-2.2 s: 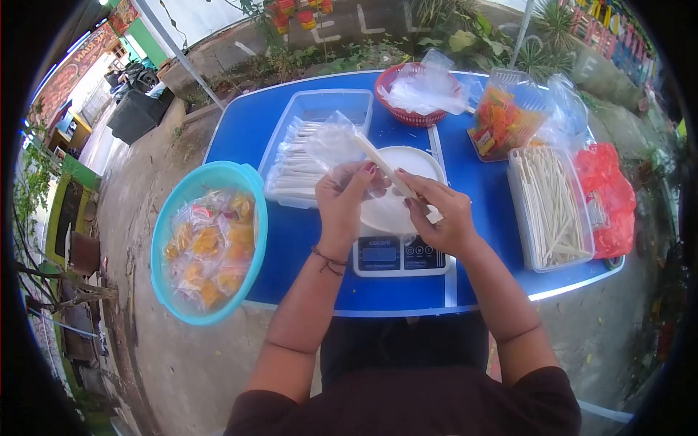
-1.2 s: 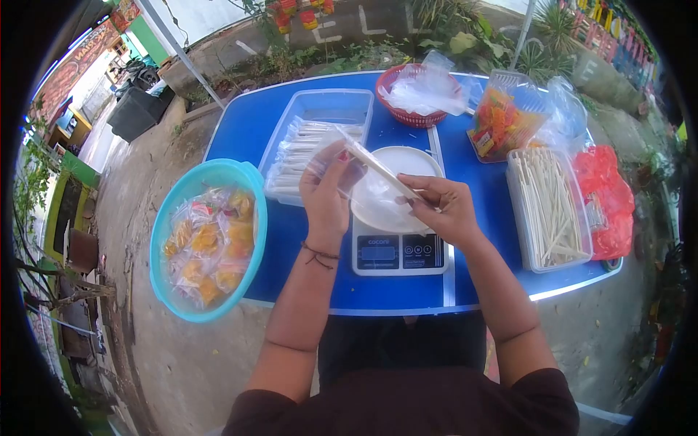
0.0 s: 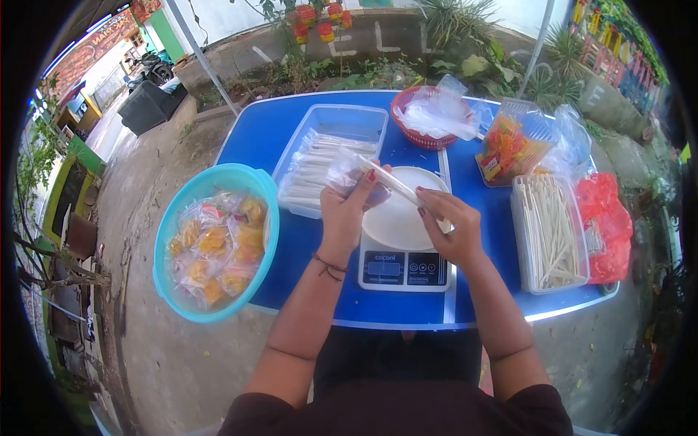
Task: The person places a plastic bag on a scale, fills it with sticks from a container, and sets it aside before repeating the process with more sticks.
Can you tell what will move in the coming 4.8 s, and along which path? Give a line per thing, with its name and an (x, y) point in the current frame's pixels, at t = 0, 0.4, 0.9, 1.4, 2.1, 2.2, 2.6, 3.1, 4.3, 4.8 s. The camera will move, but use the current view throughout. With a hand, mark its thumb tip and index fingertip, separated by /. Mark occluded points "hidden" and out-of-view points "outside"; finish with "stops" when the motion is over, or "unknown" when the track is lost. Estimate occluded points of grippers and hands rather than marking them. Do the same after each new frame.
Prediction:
clear plastic bag of sticks: (397, 187) (397, 183) (403, 183) (393, 180) (393, 182) (397, 183) (395, 185) (397, 182) (332, 126) (347, 139)
left hand: (373, 172)/(376, 164) (372, 171)/(377, 162) (390, 187)/(395, 180) (392, 190)/(394, 185) (391, 188)/(397, 188) (391, 184)/(399, 185) (394, 190)/(398, 187) (394, 188)/(399, 184) (322, 126)/(309, 120) (339, 145)/(330, 130)
right hand: (425, 210)/(419, 192) (432, 204)/(426, 190) (425, 216)/(417, 186) (425, 221)/(412, 190) (424, 214)/(421, 193) (428, 210)/(424, 193) (429, 211)/(422, 202) (429, 209)/(426, 197) (353, 127)/(348, 123) (364, 140)/(362, 135)

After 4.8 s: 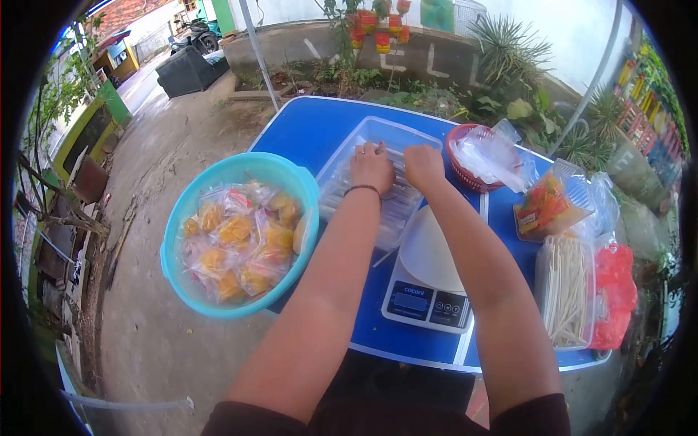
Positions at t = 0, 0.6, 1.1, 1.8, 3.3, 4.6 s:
left hand: (386, 163)/(380, 146) (396, 164)/(386, 145) (397, 165)/(378, 145) (396, 166)/(377, 148) (487, 172)/(488, 144) (544, 303)/(554, 275)
right hand: (413, 165)/(412, 160) (407, 168)/(409, 162) (405, 169)/(408, 163) (402, 169)/(409, 166) (489, 192)/(498, 182) (570, 299)/(575, 295)

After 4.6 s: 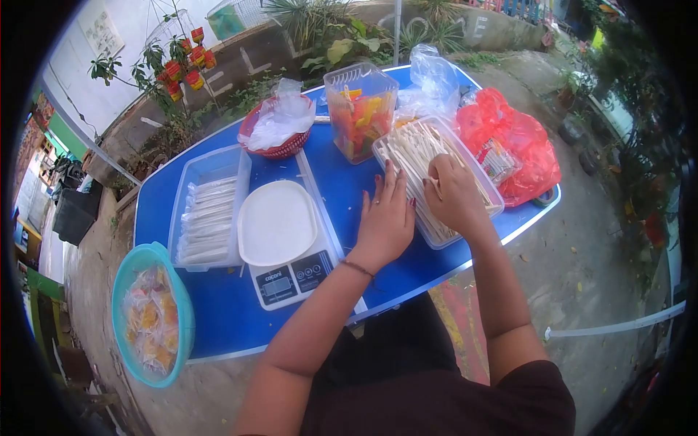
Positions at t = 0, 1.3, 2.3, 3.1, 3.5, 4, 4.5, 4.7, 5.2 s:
handful of pale sticks: hidden (458, 185) (461, 131) (255, 179) (262, 200) (254, 209) (258, 220) stops
left hand: (408, 205)/(400, 172) (407, 207)/(400, 171) (412, 196)/(414, 164) (261, 198)/(257, 171) (269, 212)/(266, 185) (255, 210)/(264, 193) (255, 213)/(265, 197) (259, 215)/(264, 198) (264, 215)/(267, 200)
right hand: (432, 182)/(434, 175) (422, 190)/(434, 184) (453, 138)/(448, 147) (250, 205)/(251, 190) (282, 224)/(271, 210) (276, 221)/(276, 214) (272, 228)/(270, 221) (276, 227)/(275, 220) (276, 227)/(277, 220)

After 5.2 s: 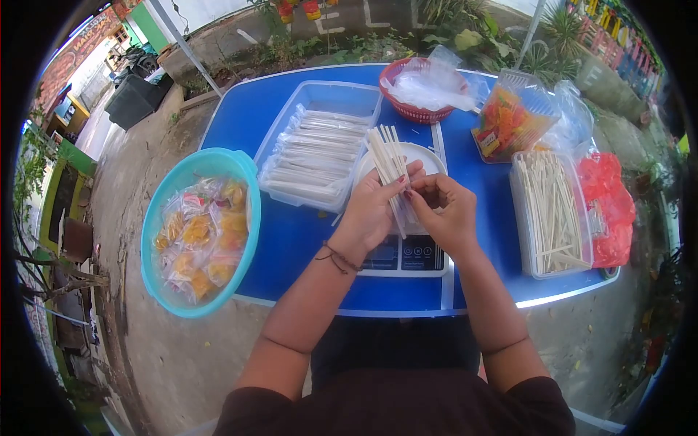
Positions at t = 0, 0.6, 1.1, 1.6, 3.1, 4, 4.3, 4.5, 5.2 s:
left hand: (404, 176)/(408, 160) (406, 178)/(412, 161) (390, 174)/(390, 155) (401, 178)/(404, 154) (398, 177)/(398, 152) (400, 184)/(402, 154) stops
right hand: (413, 194)/(415, 187) (418, 192)/(420, 185) (430, 184)/(434, 179) (412, 201)/(418, 199) (412, 202)/(418, 203) (417, 197)/(422, 199) stops

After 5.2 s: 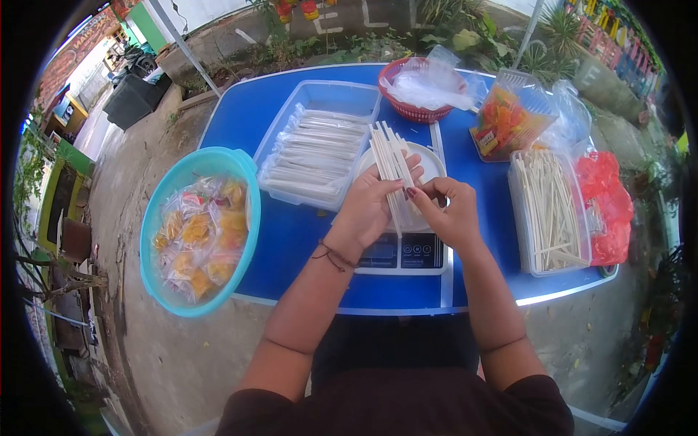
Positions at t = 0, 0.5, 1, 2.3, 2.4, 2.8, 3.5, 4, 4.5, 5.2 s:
handful of pale sticks: (393, 177) (390, 176) (394, 177) (387, 182) (386, 181) (381, 182) stops
small batch of pale sticks: (405, 148) (405, 148) (405, 148) (405, 148) (405, 148) (408, 161) (412, 162) (415, 164) stops
left hand: (400, 183)/(403, 154) (395, 178)/(400, 151) (400, 184)/(405, 156) (386, 168)/(393, 155) (385, 168)/(392, 156) (384, 169)/(391, 159) (386, 172)/(391, 158) (385, 171)/(391, 157) (381, 171)/(390, 157) (380, 170)/(389, 157)
right hand: (414, 193)/(419, 194) (413, 197)/(418, 197) (411, 198)/(418, 197) (429, 186)/(436, 185) (429, 189)/(439, 186) (422, 194)/(437, 190) (428, 187)/(436, 191) (430, 185)/(438, 189) (431, 189)/(437, 190) (427, 188)/(426, 179)

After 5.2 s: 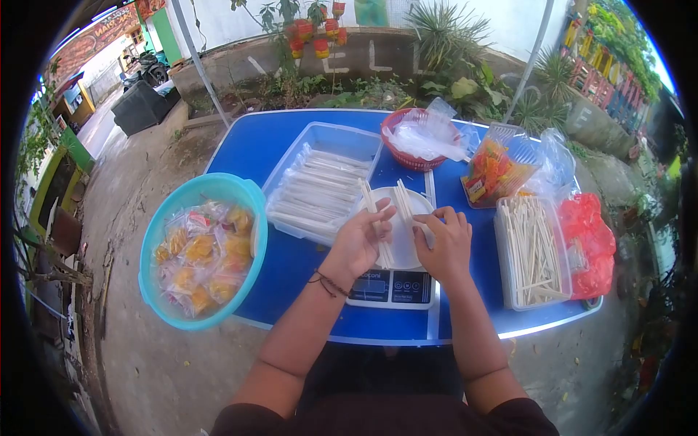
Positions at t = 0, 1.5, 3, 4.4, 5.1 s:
small batch of pale sticks: (407, 211) (406, 197) stops
left hand: (378, 213)/(387, 202) (384, 212)/(392, 194) (393, 225)/(398, 197) (393, 227)/(399, 196) (382, 219)/(385, 190)
right hand: (419, 231)/(419, 223) (400, 242)/(397, 235) (405, 242)/(407, 242) (403, 238)/(408, 238) (418, 230)/(423, 234)

